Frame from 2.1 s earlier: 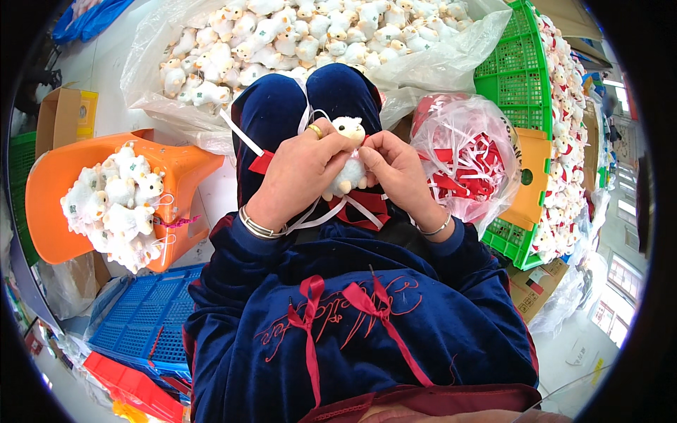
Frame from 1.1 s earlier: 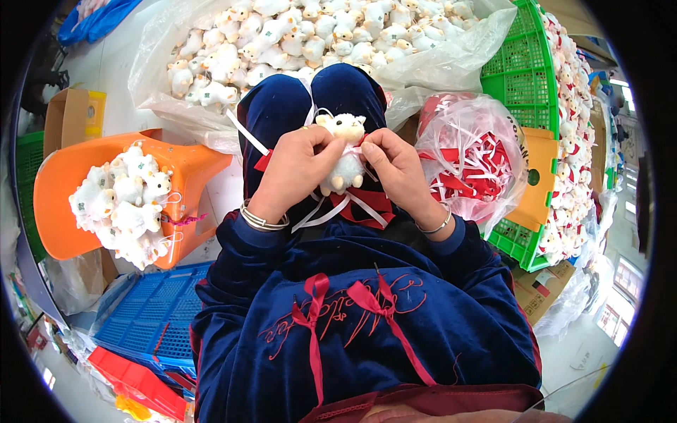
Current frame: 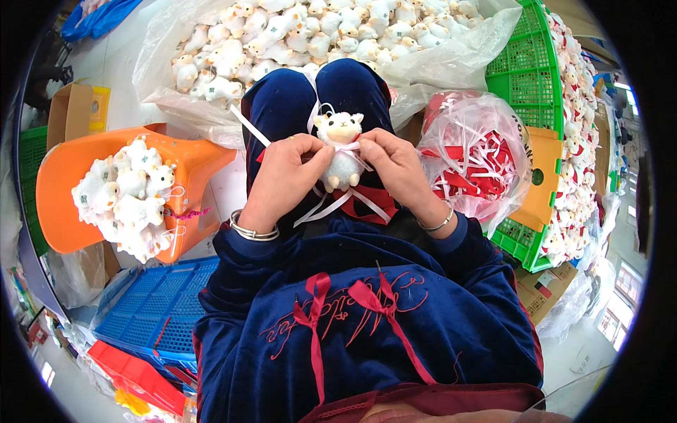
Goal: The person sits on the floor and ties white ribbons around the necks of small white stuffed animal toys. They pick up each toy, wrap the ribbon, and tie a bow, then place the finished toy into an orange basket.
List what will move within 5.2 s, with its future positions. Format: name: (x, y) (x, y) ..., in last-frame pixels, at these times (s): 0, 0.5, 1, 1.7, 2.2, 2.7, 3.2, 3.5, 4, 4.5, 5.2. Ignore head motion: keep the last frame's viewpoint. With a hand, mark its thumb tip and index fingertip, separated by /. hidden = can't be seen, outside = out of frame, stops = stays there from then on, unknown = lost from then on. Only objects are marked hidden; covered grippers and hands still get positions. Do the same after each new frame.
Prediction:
white plush lamb: (341, 151) (342, 152) (347, 152) (337, 149) (334, 146) (341, 143) (341, 131) (344, 124) (481, 103) hidden hidden
red cape with white ribbon ties: (344, 147) (343, 148) (352, 155) (337, 153) (335, 142) (341, 138) (349, 134) (347, 132) hidden hidden hidden
red cape with white ribbon ties: hidden hidden hidden hidden hidden hidden hidden hidden (371, 197) (371, 197) (371, 146)
red cape with white ribbon ties: (262, 155) (262, 155) (262, 155) (262, 155) (262, 155) (262, 155) (262, 155) (262, 155) (262, 155) (262, 155) (292, 161)
left hand: (329, 150)/(324, 155) (333, 155)/(327, 153) (342, 146)/(338, 154) (341, 164)/(324, 143) (326, 169)/(318, 136) (329, 162)/(329, 130) (340, 154)/(327, 134) (348, 148)/(337, 137) (334, 154)/(338, 146) (278, 121)/(287, 114) (254, 145)/(260, 142)
right hand: (360, 145)/(356, 151) (358, 151)/(360, 151) (362, 148)/(363, 153) (364, 158)/(363, 135) (345, 171)/(353, 138) (345, 175)/(360, 145) (361, 158)/(360, 142) (353, 168)/(364, 132) (505, 127)/(502, 105) (404, 140)/(398, 131) (392, 149)/(387, 146)

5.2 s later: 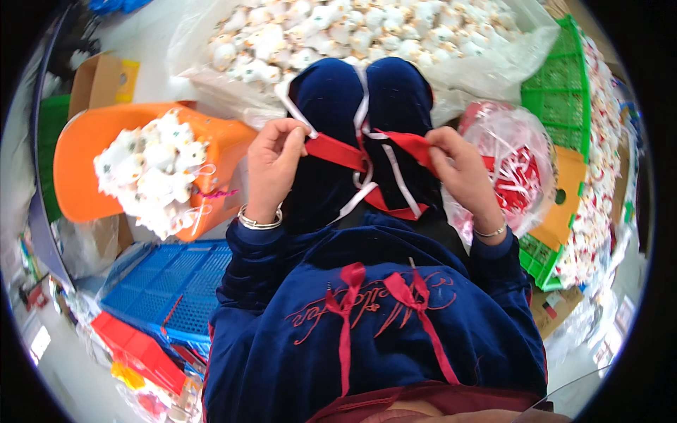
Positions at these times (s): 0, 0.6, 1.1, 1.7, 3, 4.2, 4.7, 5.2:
white plush lamb with orange horns: hidden hidden hidden hidden (166, 167) (360, 158) stops
red cape with white ribbon ties: (413, 146) (441, 117) (436, 116) (438, 113) (444, 112) (418, 107) stops
left hand: (297, 131)/(303, 128) (141, 172)/(114, 175) (124, 148)/(92, 152) (145, 151)/(122, 135) (193, 182)/(164, 165) (370, 192)/(339, 139) (221, 177)/(237, 167) (205, 187)/(223, 169)
right hand: (432, 152)/(427, 148) (458, 113)/(458, 117) (452, 111)/(454, 115) (456, 108)/(455, 113) (462, 109)/(462, 115) (437, 113)/(427, 111) (428, 116)/(420, 115) (431, 114)/(422, 113)

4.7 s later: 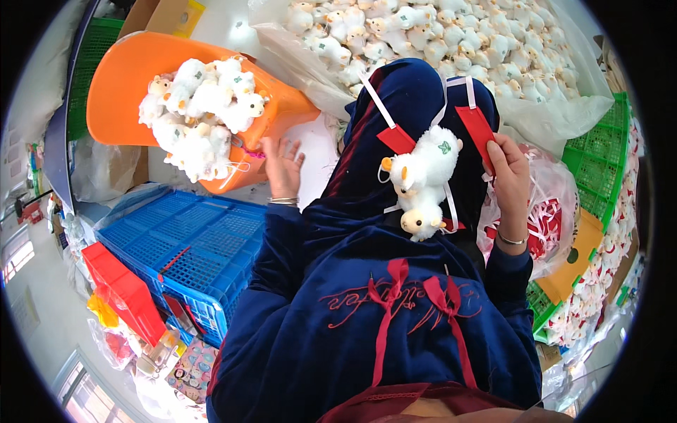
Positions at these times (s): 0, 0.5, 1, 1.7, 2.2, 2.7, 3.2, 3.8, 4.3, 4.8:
white plush lamb with orange horns: (425, 162) (425, 162) (425, 162) (425, 162) (435, 163) (449, 186) (460, 175) (449, 142) (433, 136) (436, 136)
red cape with white ribbon ties: (477, 132) (481, 131) (473, 126) (477, 126) (526, 109) (432, 154) (427, 154) (438, 145) (446, 138) (452, 135)
left hand: (265, 138)/(282, 133) (244, 143)/(266, 131) (251, 155)/(274, 140) (305, 144)/(316, 149) (408, 198)/(420, 161) (437, 207)/(443, 165) (431, 158)/(437, 149) (437, 154)/(433, 138) (437, 144)/(423, 132) (429, 145)/(411, 130)
right hand: (490, 143)/(482, 139) (493, 141)/(484, 138) (484, 135)/(476, 133) (489, 136)/(481, 131) (514, 131)/(517, 118) (433, 203)/(441, 166) (448, 196)/(455, 161) (435, 163)/(447, 143) (449, 146)/(449, 141) (457, 143)/(458, 139)

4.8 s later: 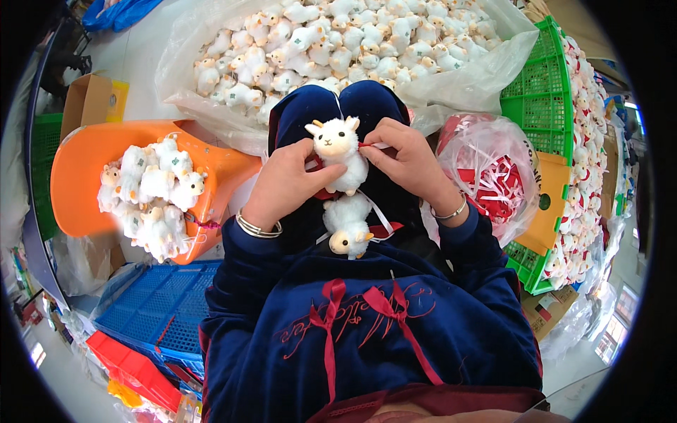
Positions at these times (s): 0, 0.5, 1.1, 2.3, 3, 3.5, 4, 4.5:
white plush lamb with orange horns: (341, 154) (342, 147) (344, 143) (353, 141) stops
red cape with white ribbon ties: (360, 146) (325, 156) (346, 145) (346, 134) (348, 134) (361, 130) (359, 130) (355, 130)
left hand: (339, 165)/(322, 155) (343, 161)/(320, 161) (344, 153)/(327, 151) (354, 137)/(354, 131) (353, 142)/(350, 133) (357, 144)/(353, 137) (356, 143)/(354, 134) (353, 134)/(351, 130)
right hand: (366, 152)/(366, 147) (373, 156)/(372, 152) (355, 147)/(360, 142) (363, 135)/(355, 125) (368, 130)/(363, 118) (380, 112)/(374, 109) (379, 127)/(371, 135) (355, 128)/(360, 123)

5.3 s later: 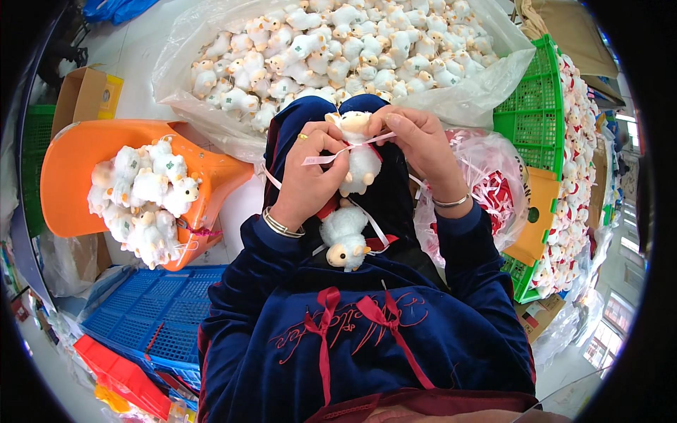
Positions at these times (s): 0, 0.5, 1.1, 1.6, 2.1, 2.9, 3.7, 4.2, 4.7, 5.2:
red cape with white ribbon ties: (359, 147) (347, 152) (346, 154) (350, 152) (360, 149) (368, 143) stops
left hand: (346, 154)/(340, 153) (331, 154)/(329, 156) (275, 127)/(289, 127) (352, 167)/(352, 169) (357, 155)/(358, 145) (366, 147)/(369, 142) (361, 148)/(364, 145) (362, 146)/(364, 145) (367, 150)/(368, 147) (367, 151)/(369, 147)
right hand: (385, 114)/(383, 138) (357, 150)/(364, 141) (354, 160)/(356, 154) (361, 160)/(360, 152) (364, 147)/(365, 146) (380, 136)/(374, 139) (391, 145)/(389, 154) (380, 147)/(373, 153) (374, 145)/(366, 132) (379, 139)/(374, 135)

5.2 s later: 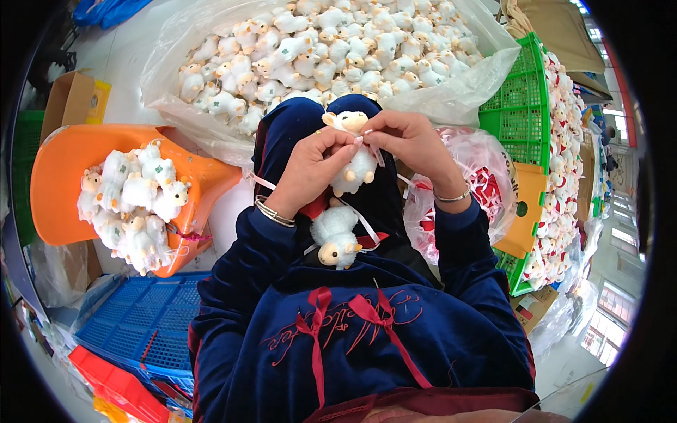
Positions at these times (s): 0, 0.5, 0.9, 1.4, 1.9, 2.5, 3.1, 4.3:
left hand: (355, 150)/(357, 146) (360, 152)/(356, 151) (359, 146)/(358, 147) (359, 146)/(358, 147) (356, 144)/(356, 146) (355, 150)/(356, 149) (353, 146)/(352, 142) (341, 152)/(340, 148)
right hand: (366, 138)/(362, 135) (360, 134)/(363, 133) (366, 150)/(362, 146) (365, 151)/(362, 141) (365, 148)/(365, 140) (363, 151)/(371, 148) (363, 153)/(371, 150) (374, 153)/(377, 139)

